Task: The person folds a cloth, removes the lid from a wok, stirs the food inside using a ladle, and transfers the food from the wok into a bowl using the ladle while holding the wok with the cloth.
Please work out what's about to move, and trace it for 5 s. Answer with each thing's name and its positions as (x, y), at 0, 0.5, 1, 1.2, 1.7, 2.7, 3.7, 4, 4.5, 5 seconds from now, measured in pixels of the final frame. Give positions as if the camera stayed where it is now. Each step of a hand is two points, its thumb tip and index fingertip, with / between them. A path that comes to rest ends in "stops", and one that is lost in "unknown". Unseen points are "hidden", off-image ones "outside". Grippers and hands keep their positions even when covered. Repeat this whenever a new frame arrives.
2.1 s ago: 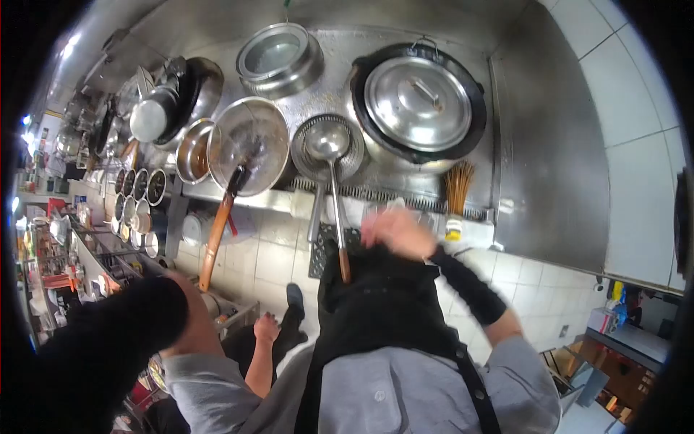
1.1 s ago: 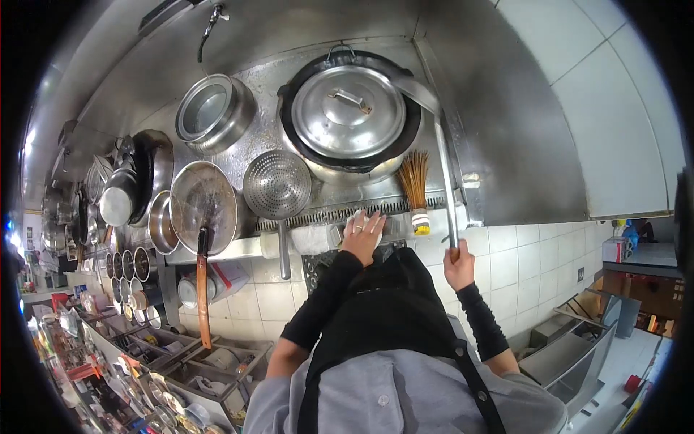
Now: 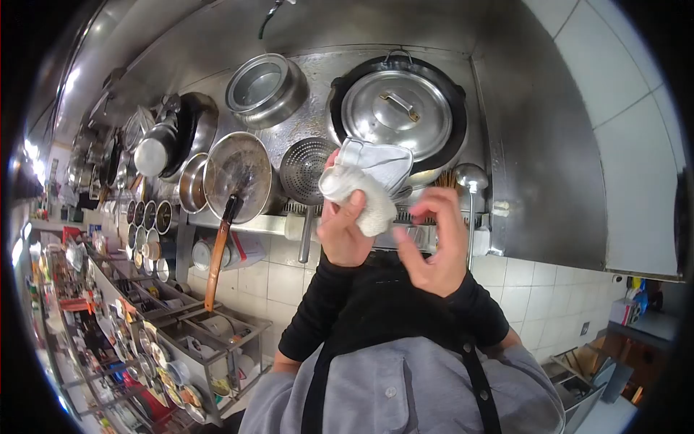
white cloth: (363, 184) (368, 207) (360, 241) (336, 247) (345, 252) (339, 269) (307, 318) (330, 391) outside (362, 407)
round steel wok lid: (397, 114) (397, 114) (397, 114) (397, 114) (397, 114) (397, 114) (477, 298) (402, 425) outside outside
left hand: (352, 194)/(346, 156) (323, 219)/(331, 167) (338, 228)/(335, 206) (310, 238)/(321, 219) (327, 268)/(324, 230) (342, 260)/(348, 254) (312, 338)/(331, 319) (326, 397)/(346, 388) outside/(351, 431) (357, 412)/(368, 406)
right hand: (400, 229)/(414, 203) (387, 211)/(379, 193) (407, 243)/(390, 188) (384, 253)/(350, 239) (363, 224)/(358, 217) (351, 232)/(342, 226) (478, 331)/(491, 329) outside outside outside

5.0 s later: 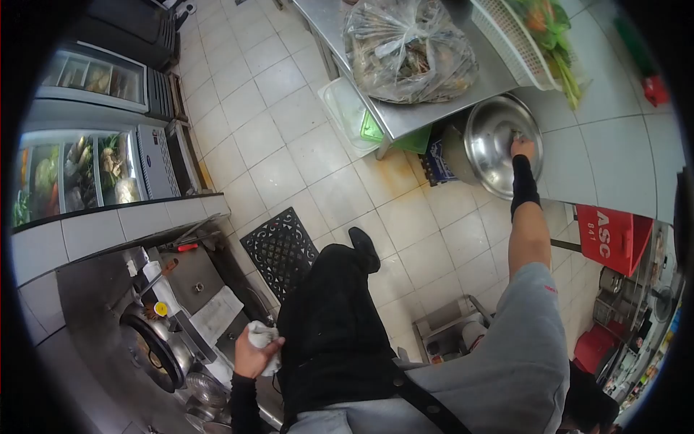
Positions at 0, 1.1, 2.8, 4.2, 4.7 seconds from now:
white cloth: (265, 345) (233, 405) (92, 401) (150, 389) (204, 411)
left hand: (281, 344)/(268, 331) (243, 416)/(236, 407) (75, 390)/(77, 391) (145, 392)/(150, 372) (200, 407)/(202, 406)
right hand: (514, 135)/(519, 138) (249, 335)/(246, 329) (77, 371)/(73, 368) (223, 274)/(220, 266) (158, 352)/(159, 351)

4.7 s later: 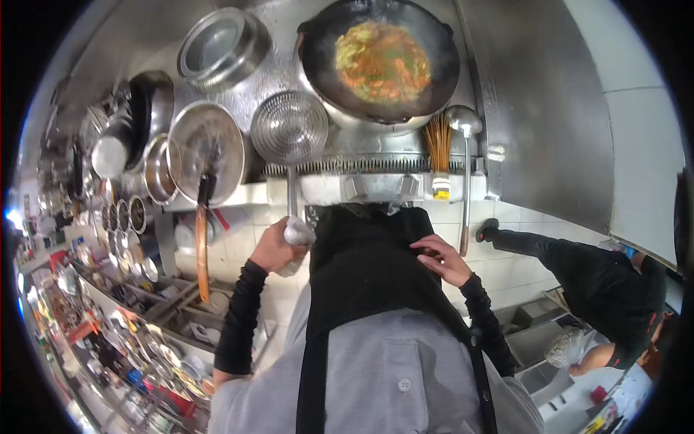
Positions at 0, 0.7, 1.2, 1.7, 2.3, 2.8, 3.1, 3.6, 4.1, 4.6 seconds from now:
long steel ladle with wooden grip: (467, 174) (467, 174) (467, 174) (467, 174) (466, 165) (491, 162) (448, 83) (444, 88) (409, 111) (437, 82)
white cloth: (295, 241) (316, 259) (332, 236) (302, 278) (281, 251) (375, 174) (415, 220) (367, 241) (373, 226) (357, 224)
left hand: (307, 246)/(301, 229) (322, 269)/(316, 242) (327, 245)/(339, 231) (307, 280)/(307, 273) (276, 227)/(289, 227) (377, 153)/(393, 156) (426, 213)/(429, 206) (369, 227)/(381, 217) (376, 214)/(385, 204) (357, 208)/(371, 200)
right hand: (421, 255)/(418, 241) (468, 298)/(460, 293) (453, 412)/(450, 410) (346, 224)/(336, 220) (456, 194)/(463, 189) (474, 221)/(475, 225) (457, 129)/(462, 121) (455, 134)/(457, 119) (423, 163)/(421, 162) (445, 118)/(442, 115)

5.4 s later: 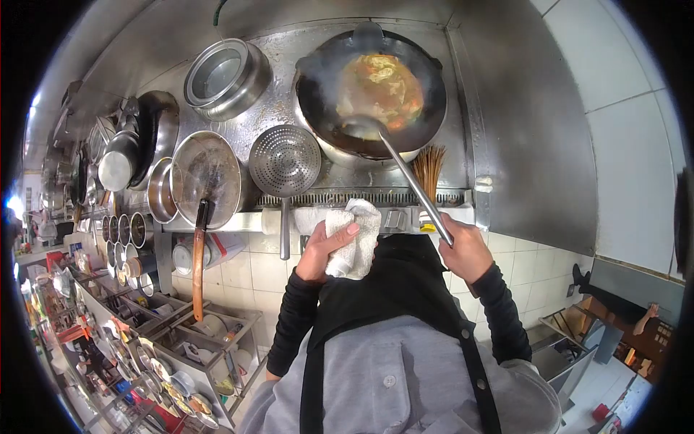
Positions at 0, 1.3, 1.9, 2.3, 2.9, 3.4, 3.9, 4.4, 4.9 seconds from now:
long steel ladle with wooden grip: (407, 174) (425, 109) (405, 120) (407, 140) (406, 149) (425, 153) (400, 125) (411, 103) (407, 155)
white cloth: (352, 239) (338, 240) (331, 249) (336, 247) (343, 245) (321, 228) (295, 237) (257, 252) (205, 272)
left hand: (349, 226)/(357, 219) (335, 231)/(350, 218) (329, 239)/(346, 228) (334, 239)/(349, 227) (342, 237)/(352, 226) (321, 225)/(311, 206) (251, 267)/(256, 228) (244, 270)/(248, 229) (210, 259)/(199, 221)
right hand: (447, 239)/(439, 210) (436, 158)/(438, 142) (429, 168)/(429, 150) (416, 170)/(410, 169) (431, 215)/(433, 187) (440, 208)/(444, 185) (411, 175)/(408, 171) (413, 138)/(412, 135) (441, 218)/(436, 190)

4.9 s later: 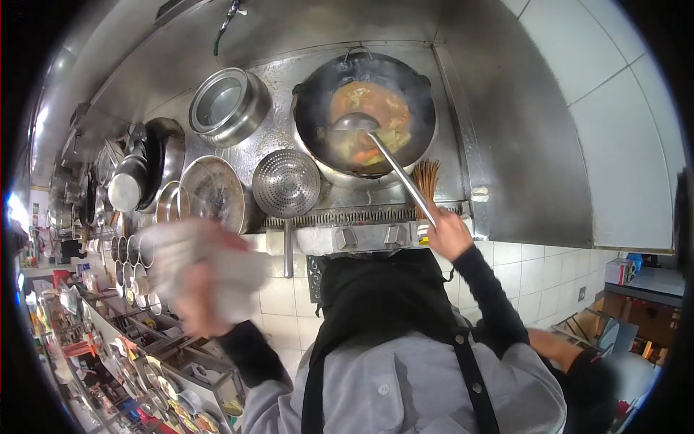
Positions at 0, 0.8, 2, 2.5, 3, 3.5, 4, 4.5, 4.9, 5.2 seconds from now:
long steel ladle with wooden grip: (399, 170) (397, 150) (422, 177) (414, 148) (434, 146) (442, 156) (428, 137) (370, 137) (408, 182) (418, 185)
white cloth: (206, 271) (379, 253) (361, 255) (360, 259) (358, 255) (362, 253) (364, 252) (352, 257) stops
left hand: (211, 260)/(202, 227) (397, 260)/(386, 238) (378, 255)/(368, 238) (377, 261)/(367, 243) (375, 255)/(366, 239) (377, 250)/(369, 236) (379, 250)/(372, 236) (366, 253)/(359, 239) stops
right hand: (434, 227)/(428, 201) (406, 177)/(403, 180) (442, 230)/(440, 210) (419, 180)/(419, 181) (442, 205)/(449, 185) (447, 215)/(454, 196) (435, 181)/(435, 173) (403, 178)/(398, 165) (453, 252)/(447, 223) (450, 241)/(449, 222)

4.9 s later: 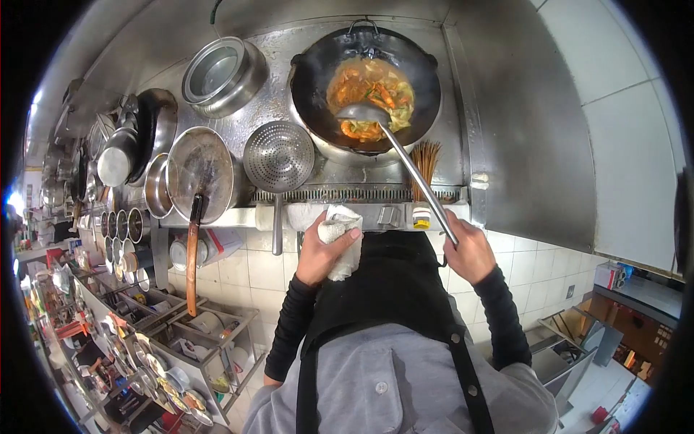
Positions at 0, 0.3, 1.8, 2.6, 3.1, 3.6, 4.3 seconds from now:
long steel ladle with wooden grip: (408, 163) (418, 167) (398, 168) (407, 107) (383, 139) (409, 164) (393, 131)
white cloth: (342, 238) (344, 236) (284, 241) (350, 251) (345, 249) (365, 241) (360, 235)
left hand: (355, 233)/(350, 218) (359, 231)/(353, 215) (293, 245)/(287, 237) (365, 255)/(360, 234) (358, 253)/(352, 234) (375, 257)/(368, 235) (373, 250)/(365, 227)
right hand: (449, 240)/(446, 210) (446, 228)/(447, 208) (434, 240)/(433, 214) (410, 150)/(409, 149) (416, 198)/(409, 177) (445, 218)/(442, 199) (408, 175)/(408, 168)

